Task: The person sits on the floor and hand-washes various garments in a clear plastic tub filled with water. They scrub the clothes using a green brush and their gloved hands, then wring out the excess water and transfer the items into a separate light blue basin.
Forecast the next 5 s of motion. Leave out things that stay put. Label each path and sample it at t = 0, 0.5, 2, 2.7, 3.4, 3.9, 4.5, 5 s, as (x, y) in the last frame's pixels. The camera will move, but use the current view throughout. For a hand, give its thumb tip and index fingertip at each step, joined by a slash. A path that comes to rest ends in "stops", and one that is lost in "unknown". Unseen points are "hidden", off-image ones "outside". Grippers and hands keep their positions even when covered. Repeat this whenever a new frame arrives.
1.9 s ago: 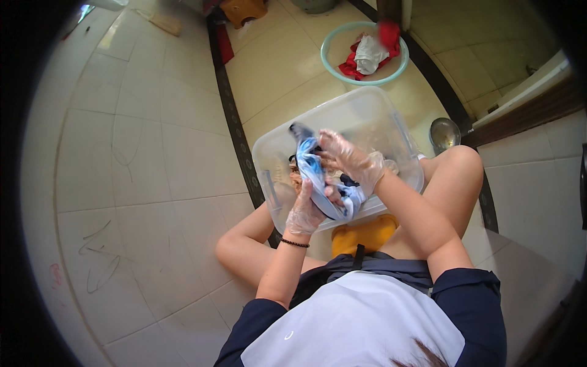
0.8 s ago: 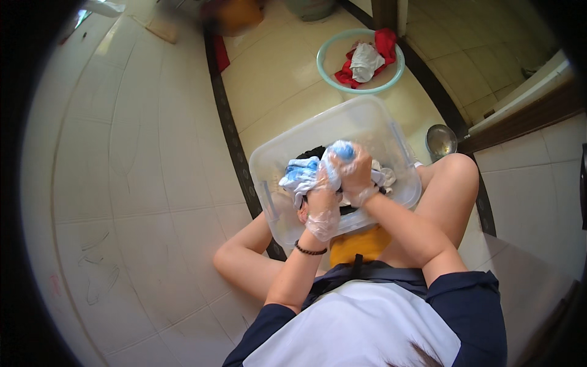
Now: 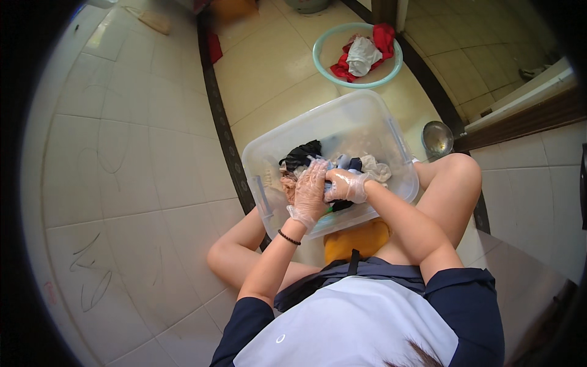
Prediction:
light blue and navy garment: (330, 174) (310, 181) (300, 185) (307, 193) (346, 153) (347, 164) (355, 154) (334, 155)
left hand: (331, 191)/(326, 164) (280, 176)/(286, 163) (283, 191)/(293, 164) (292, 176)/(309, 169) (346, 171)/(324, 151) (342, 189)/(346, 170) (345, 172)/(346, 160) (320, 146)/(329, 147)
right hand: (326, 199)/(322, 185) (336, 176)/(333, 156) (336, 171)/(337, 160) (290, 233)/(291, 205) (368, 156)/(372, 143) (360, 160)/(359, 157) (350, 154)/(362, 141) (327, 172)/(327, 163)

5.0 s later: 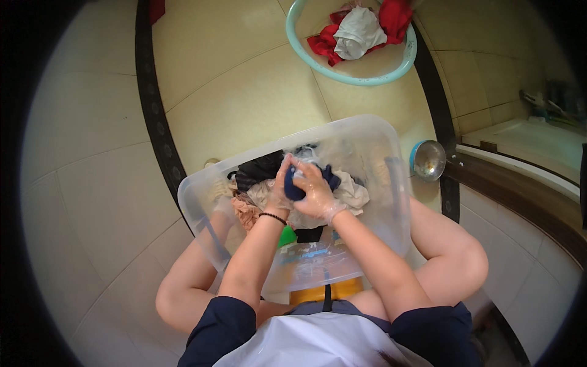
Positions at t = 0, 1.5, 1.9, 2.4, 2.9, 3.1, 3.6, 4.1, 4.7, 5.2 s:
light blue and navy garment: (305, 174) (296, 187) (309, 185) (316, 164) (325, 173) (327, 174) (326, 189) (313, 208) (328, 170) (319, 172)
left hand: (286, 158)/(299, 160) (287, 167)/(304, 170) (287, 162)/(296, 164) (282, 166)/(289, 170) (301, 178)/(292, 176) (300, 182)/(295, 180) (312, 182)/(317, 179) (306, 215)/(309, 207) (313, 185)/(314, 162) (297, 153)/(308, 152)
right hand: (295, 199)/(296, 187) (294, 212)/(290, 198) (325, 180)/(328, 173) (288, 230)/(290, 229) (310, 225)/(309, 215) (302, 235)/(295, 228) (322, 233)/(324, 232) (318, 238)/(323, 211) (334, 167)/(332, 150) (310, 175)/(302, 169)

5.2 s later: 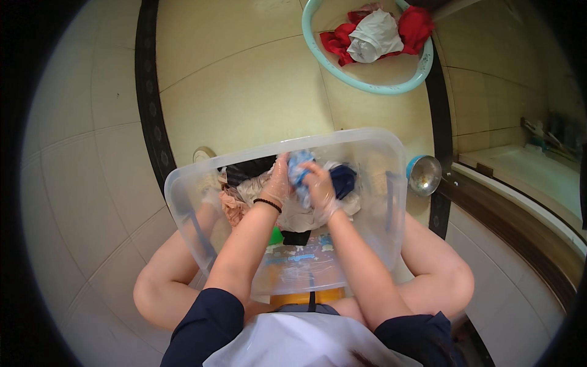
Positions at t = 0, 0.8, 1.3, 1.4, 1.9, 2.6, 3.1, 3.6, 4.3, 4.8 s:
light blue and navy garment: (314, 174) (316, 166) (315, 170) (316, 177) (298, 186) (260, 191) (292, 162) (282, 192) (305, 163) (284, 192)
left hand: (294, 151)/(305, 151) (293, 159)/(286, 154) (286, 148)/(296, 149) (297, 172)/(298, 155) (266, 187)/(256, 180) (218, 199)/(219, 188) (287, 179)/(284, 161) (282, 183)/(290, 187) (292, 181)/(292, 158) (288, 161)/(301, 163)
right hand: (304, 177)/(297, 170) (329, 163)/(339, 153) (296, 172)/(294, 163) (285, 188)/(285, 181) (286, 184)/(302, 173) (319, 183)/(321, 174) (323, 164)/(328, 156) (273, 217)/(278, 204) (312, 180)/(315, 170) (277, 217)/(273, 198)

